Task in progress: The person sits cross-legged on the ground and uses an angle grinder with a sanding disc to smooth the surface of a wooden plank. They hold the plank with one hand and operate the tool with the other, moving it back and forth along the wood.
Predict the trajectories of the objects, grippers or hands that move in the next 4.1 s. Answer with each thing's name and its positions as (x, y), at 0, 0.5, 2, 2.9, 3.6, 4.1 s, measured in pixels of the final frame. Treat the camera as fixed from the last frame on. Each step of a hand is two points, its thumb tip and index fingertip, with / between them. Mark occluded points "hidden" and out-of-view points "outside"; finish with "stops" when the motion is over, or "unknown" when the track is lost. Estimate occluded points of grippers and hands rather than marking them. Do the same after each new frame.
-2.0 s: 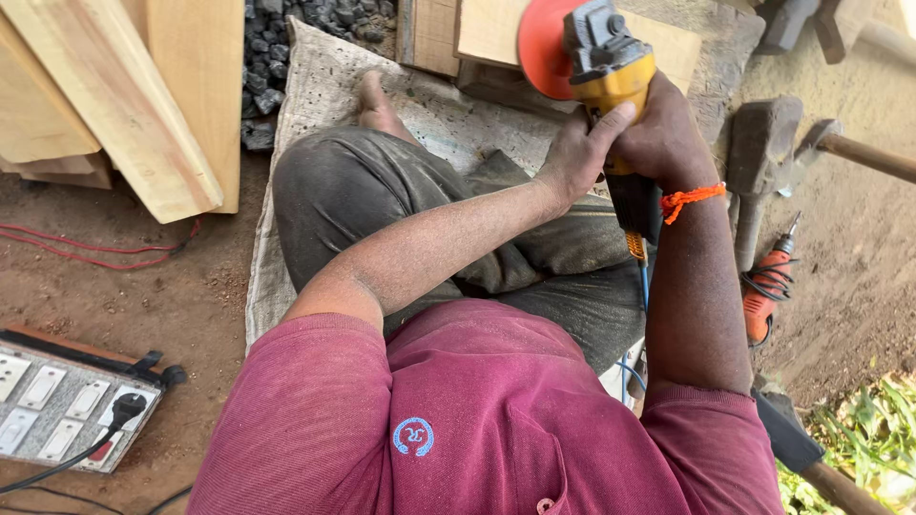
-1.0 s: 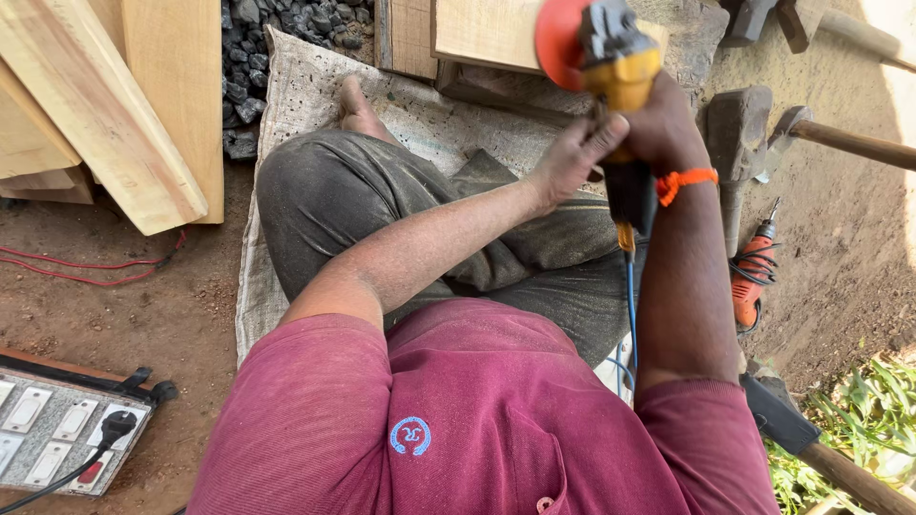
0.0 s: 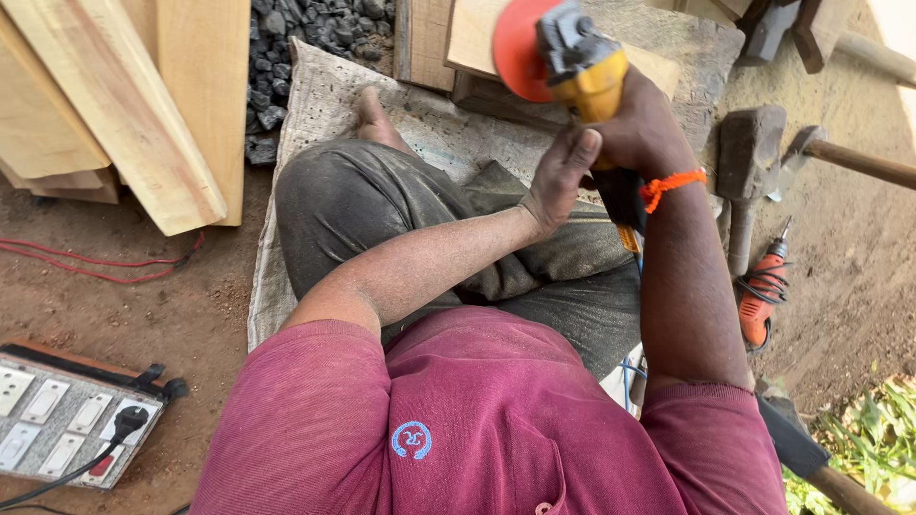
yellow angle grinder with red sanding disc: (595, 96) (684, 136) (698, 151) (675, 131) (687, 109) (620, 98)
short pale wooden plank: (479, 37) (479, 37) (651, 73) (639, 71) (631, 67) (573, 60)
left hand: (587, 140)/(605, 131) (600, 242)/(598, 195) (480, 94)/outside (487, 97)/(483, 2) (480, 105)/(486, 13) (480, 103)/(472, 4)
right hand: (570, 132)/(592, 79) (656, 160)/(669, 130) (679, 172)/(716, 142) (654, 162)/(681, 126) (661, 136)/(675, 108) (607, 135)/(635, 91)

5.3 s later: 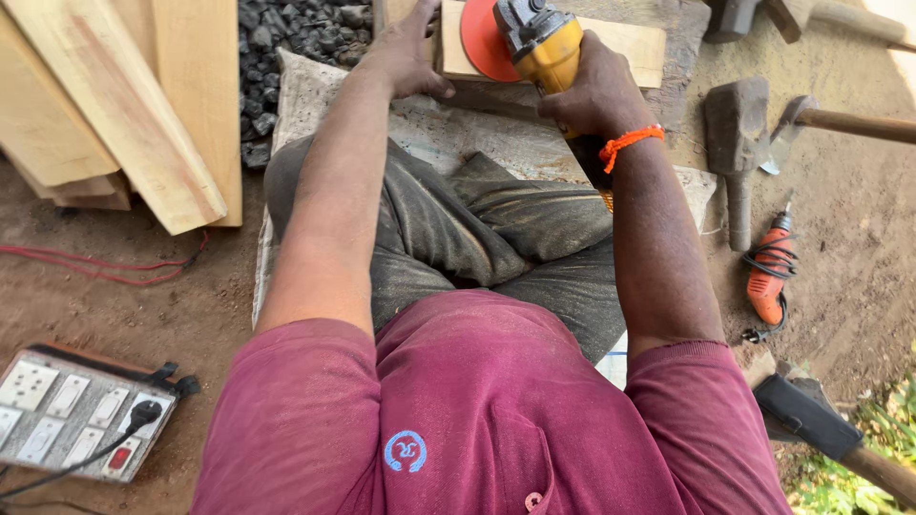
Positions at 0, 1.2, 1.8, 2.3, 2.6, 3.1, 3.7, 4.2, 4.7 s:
yellow angle grinder with red sanding disc: (554, 69) (670, 110) (700, 119) (709, 99) (705, 89) (705, 108) (660, 109) (643, 98) (657, 77)
short pale wooden plank: (608, 49) (541, 40) (544, 42) (542, 45) (539, 46) (544, 47) (537, 42) stops
left hand: (451, 98)/outside (455, 92)/outside (457, 84)/outside (454, 85)/outside (455, 84)/outside (455, 84)/outside (460, 78)/outside stops
right hand: (544, 105)/(569, 52) (650, 141)/(678, 109) (673, 150)/(690, 119) (679, 129)/(707, 103) (674, 121)/(708, 97) (676, 136)/(706, 110) (638, 142)/(675, 100) (624, 132)/(656, 89) (638, 115)/(673, 74)

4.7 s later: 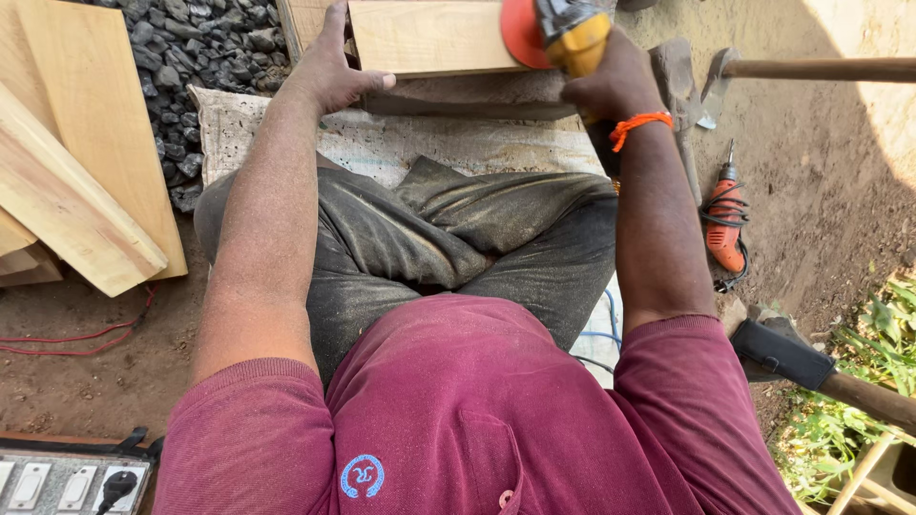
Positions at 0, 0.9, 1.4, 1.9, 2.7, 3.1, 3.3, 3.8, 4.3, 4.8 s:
yellow angle grinder with red sanding disc: (582, 56) (625, 72) (536, 78) (518, 78) (626, 73) (647, 87) (673, 122) (646, 83) (618, 70) (608, 73)
short pale wooden plank: (458, 36) (467, 38) (423, 40) (413, 45) (463, 41) (468, 38) (487, 40) (478, 39) (472, 37) (467, 38)
left hand: (395, 85)/outside (394, 85)/outside (366, 91)/outside outside (371, 21)/(355, 20) (379, 35)/(358, 20) (386, 42)/(355, 8) (379, 62)/(369, 26) stops
right hand: (572, 95)/(598, 51) (601, 103)/(609, 75) (521, 114)/(538, 66) (507, 115)/(525, 62) (607, 100)/(617, 78) (623, 118)/(636, 97) (641, 141)/(657, 111) (619, 113)/(636, 80) (592, 106)/(604, 69) (584, 113)/(599, 72)

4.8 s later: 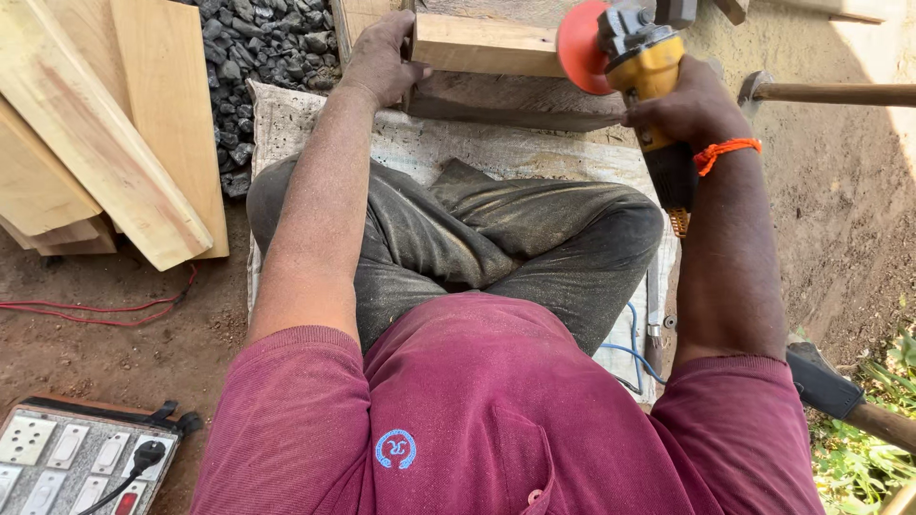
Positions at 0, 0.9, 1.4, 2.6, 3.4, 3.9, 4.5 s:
yellow angle grinder with red sanding disc: (650, 83) (562, 69) (665, 87) (518, 56) (696, 97) (689, 149) (682, 182)
short pale wooden plank: (512, 46) (449, 41) (524, 50) (617, 47) (523, 50) (522, 39) (528, 55)
left hand: (429, 70)/(423, 32) (435, 69)/(428, 31) (431, 72)/(424, 37) (440, 64)/(431, 25) (433, 72)/(429, 37) (441, 63)/outside (275, 268)/(242, 242)
right hand: (623, 120)/(640, 82) (556, 109)/(565, 58) (642, 126)/(660, 91) (519, 102)/(527, 37) (674, 129)/(691, 101) (678, 157)/(668, 142) (682, 199)/(657, 162)

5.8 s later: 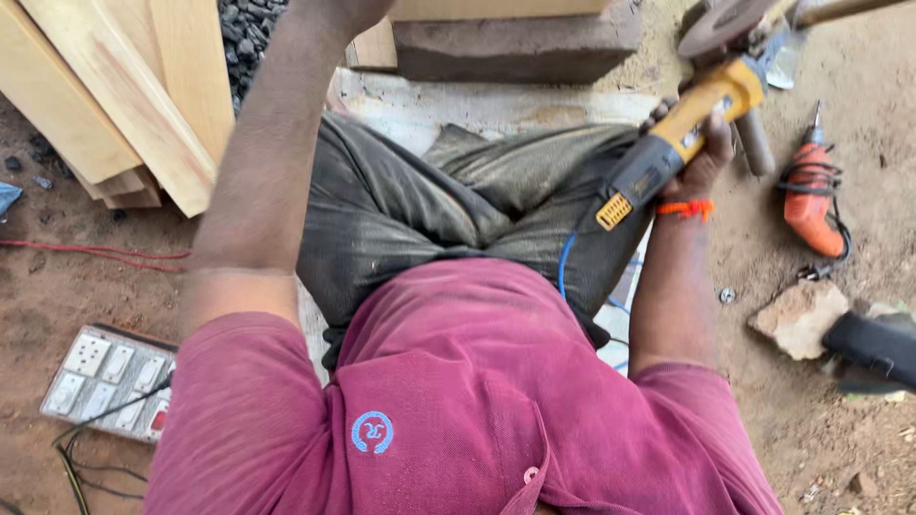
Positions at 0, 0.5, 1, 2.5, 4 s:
yellow angle grinder with red sanding disc: (701, 112) (701, 93) (693, 90) (663, 43) (683, 2)
short pale wooden plank: hidden (507, 8) (504, 11) (500, 22) outside
right hand: (718, 115)/(684, 84) (713, 102)/(679, 73) (699, 100)/(670, 73) (640, 73)/(656, 38) (656, 35)/outside

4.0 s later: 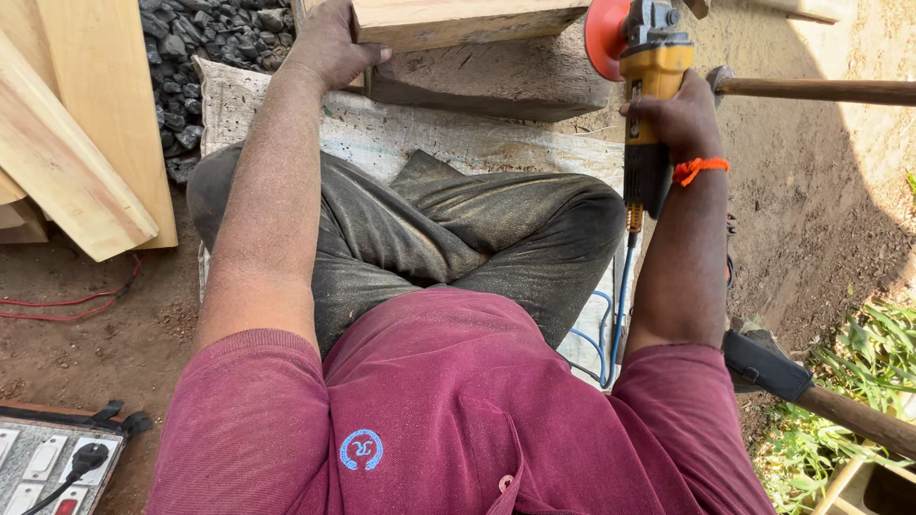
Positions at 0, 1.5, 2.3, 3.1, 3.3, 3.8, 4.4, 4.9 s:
yellow angle grinder with red sanding disc: (653, 83) (469, 35) (604, 55) (524, 46) (466, 42) (608, 50) (658, 95) (590, 81)
short pale wooden plank: (469, 19) outside (457, 26) (409, 19) (532, 5) (460, 25) (460, 20) (453, 36)
left hand: (388, 55)/(376, 17) (390, 55)/(385, 6) (389, 59)/(381, 20) (392, 57)/(378, 14) (394, 55)/(383, 16) (388, 61)/(381, 25) (380, 28)/(367, 16) (364, 27)/(350, 19)
right hand: (628, 107)/(646, 78) (470, 87)/(476, 24) (583, 93)/(594, 50) (513, 93)/(524, 35) (468, 93)/(478, 30) (584, 90)/(595, 53) (629, 119)/(647, 86) (570, 109)/(594, 73)

